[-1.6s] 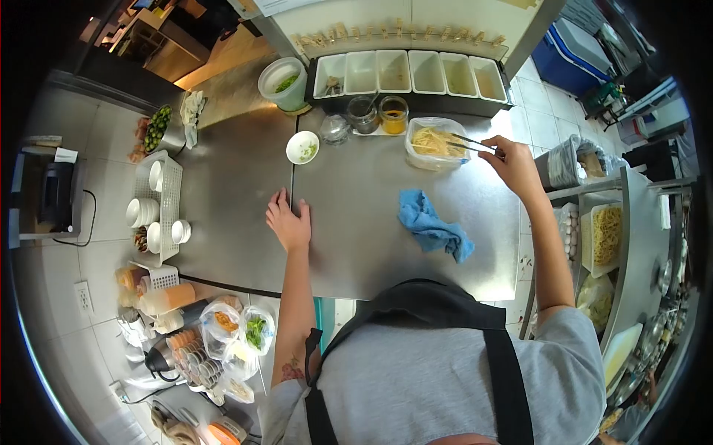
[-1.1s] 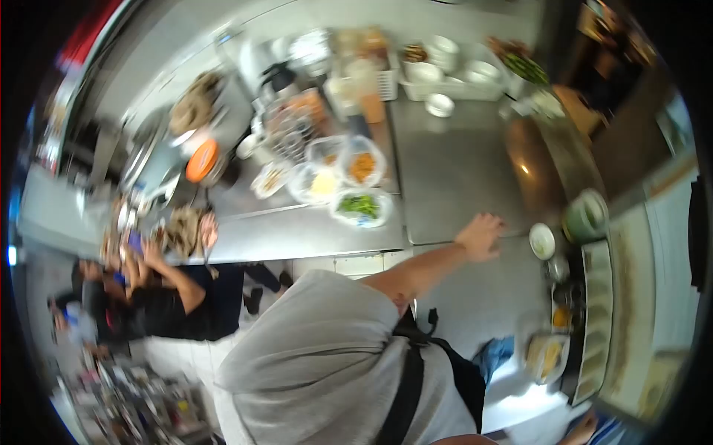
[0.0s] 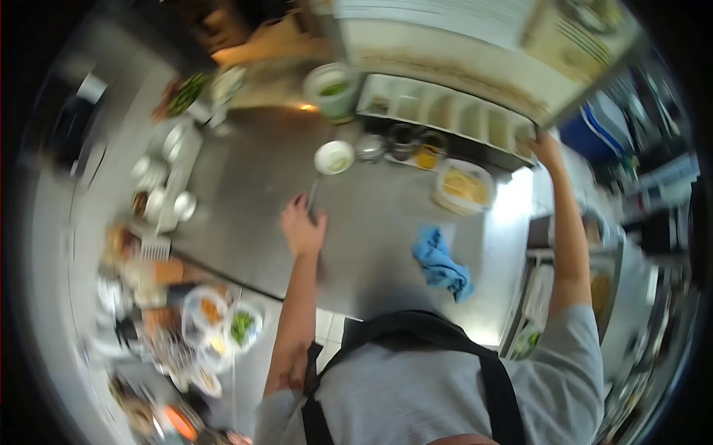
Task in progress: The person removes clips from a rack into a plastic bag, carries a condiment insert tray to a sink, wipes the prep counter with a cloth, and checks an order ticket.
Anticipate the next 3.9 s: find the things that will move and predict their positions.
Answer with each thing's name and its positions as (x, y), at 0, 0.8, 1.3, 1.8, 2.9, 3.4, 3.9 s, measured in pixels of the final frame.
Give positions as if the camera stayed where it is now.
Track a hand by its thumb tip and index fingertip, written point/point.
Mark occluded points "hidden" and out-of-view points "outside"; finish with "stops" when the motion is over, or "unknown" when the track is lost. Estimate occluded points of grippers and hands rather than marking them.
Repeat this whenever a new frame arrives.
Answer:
metal tongs: (536, 132) (530, 155) (488, 196) (534, 178) (547, 131) (485, 190) (492, 190)
right hand: (529, 140)/(537, 140) (533, 162)/(536, 166) (498, 207)/(504, 202) (528, 187)/(537, 181) (552, 135)/(555, 134) (495, 203)/(501, 194) (506, 200)/(508, 194)

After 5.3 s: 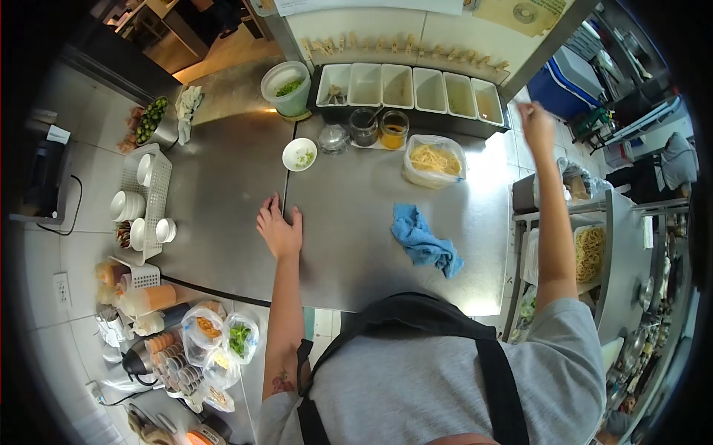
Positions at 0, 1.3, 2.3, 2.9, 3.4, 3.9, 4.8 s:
metal tongs: (517, 103) hidden hidden hidden (485, 110) stops
clear plastic bag of wooden clips: (218, 398) (218, 398) (214, 399) (209, 420) (304, 259) (339, 232) (344, 224)
bunch of wooden clips: hidden hidden hidden (303, 31) (311, 263) hidden hidden
left hand: (294, 210)/(276, 197) (293, 211)/(274, 198) (221, 404)/(213, 402) (202, 431)/(190, 427) (282, 291)/(271, 265) (318, 256)/(311, 224) (321, 246)/(317, 222)
right hand: (517, 105)/(521, 107) (339, 53)/(335, 40) (308, 41)/(314, 35) (309, 23)/(304, 27) (315, 258)/(305, 245) (351, 236)/(331, 214) (328, 46)/(327, 34)

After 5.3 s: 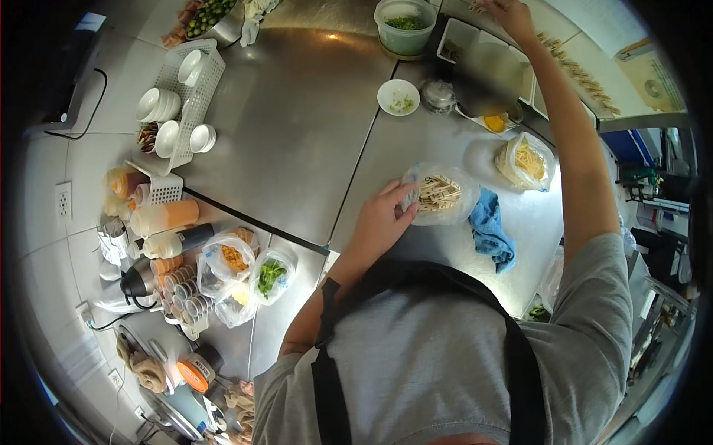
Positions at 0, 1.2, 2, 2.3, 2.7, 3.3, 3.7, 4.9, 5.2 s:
bunch of wooden clips: (477, 6) (476, 6) outside (467, 6) (442, 192) hidden hidden hidden hidden
left hand: (416, 208)/(415, 185) (411, 207)/(406, 187) (410, 205)/(405, 186) (412, 201)/(408, 178) (418, 206)/(420, 175) (412, 211)/(426, 183) (413, 214)/(422, 187) (416, 202)/(423, 176) (416, 201)/(422, 169)
right hand: outside outside/(479, 1) outside (494, 10)/(489, 4) (451, 197)/(454, 176) (447, 178)/(445, 175) (460, 195)/(460, 178) (515, 4)/(519, 2) (484, 156)/(481, 132)

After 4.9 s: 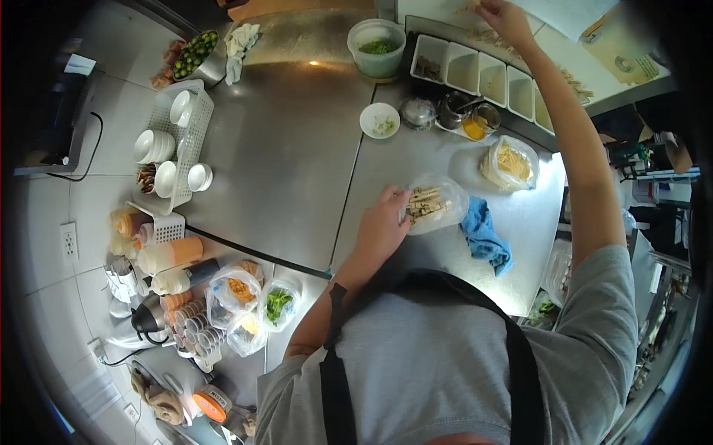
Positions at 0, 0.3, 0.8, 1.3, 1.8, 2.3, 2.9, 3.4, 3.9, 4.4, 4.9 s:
bunch of wooden clips: hidden hidden hidden hidden (480, 29) (460, 94) (418, 200) hidden hidden hidden hidden
bunch of wooden clips: hidden hidden hidden hidden hidden hidden hidden hidden (514, 44) (520, 35) (428, 208)
right hand: (476, 10)/(480, 8) (462, 165)/(456, 143) (483, 72)/(477, 63) (480, 26)/(479, 26) (490, 24)/(489, 22) (486, 20)/(486, 15) (437, 204)/(430, 191) (504, 59)/(498, 48) (517, 41)/(516, 38) (530, 41)/(527, 32) (442, 214)/(437, 201)

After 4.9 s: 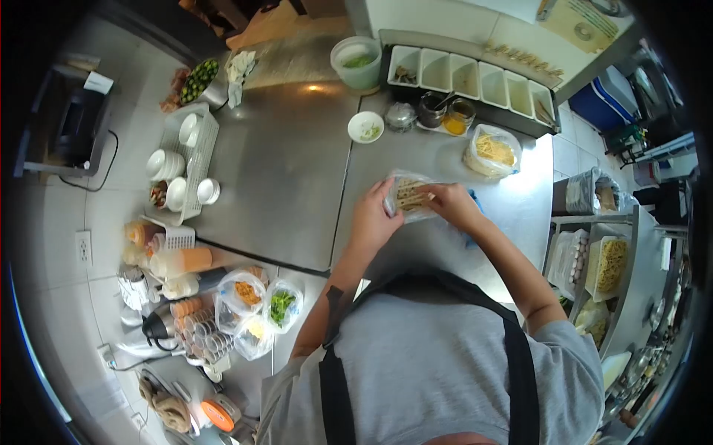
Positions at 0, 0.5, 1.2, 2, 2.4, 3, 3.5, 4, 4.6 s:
bunch of wooden clips: hidden hidden (498, 45) (508, 34) (414, 187) hidden hidden hidden hidden
bunch of wooden clips: hidden hidden hidden hidden hidden hidden (517, 55) (423, 188) hidden
right hand: (426, 201)/(421, 190) (489, 37)/(487, 29) (507, 44)/(503, 41) (519, 33)/(513, 26) (434, 184)/(429, 170) (475, 156)/(463, 144) (521, 52)/(521, 50) (438, 191)/(432, 179) (531, 60)/(529, 51)

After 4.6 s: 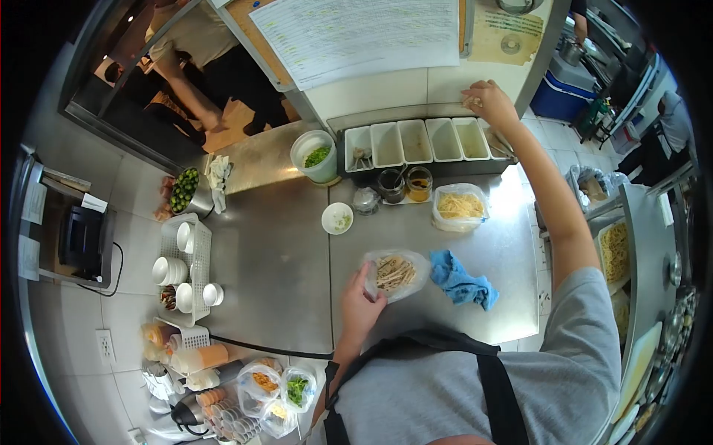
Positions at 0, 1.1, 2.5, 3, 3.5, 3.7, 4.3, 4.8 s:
bunch of wooden clips: hidden (471, 97) (494, 101) (489, 97) (495, 89) (474, 145) (451, 298) (446, 319)
left hand: (382, 294)/(369, 262) (383, 295)/(372, 262) (378, 298)/(366, 268) (381, 293)/(373, 261) (379, 294)/(371, 263) (386, 285)/(374, 256) (432, 298)/(437, 280) (427, 320)/(430, 296)
right hand: (469, 103)/(465, 94) (477, 94)/(477, 93) (496, 108)/(496, 92) (493, 99)/(491, 97) (501, 89)/(500, 86) (488, 148)/(483, 143) (557, 261)/(550, 258) (496, 296)/(497, 267)

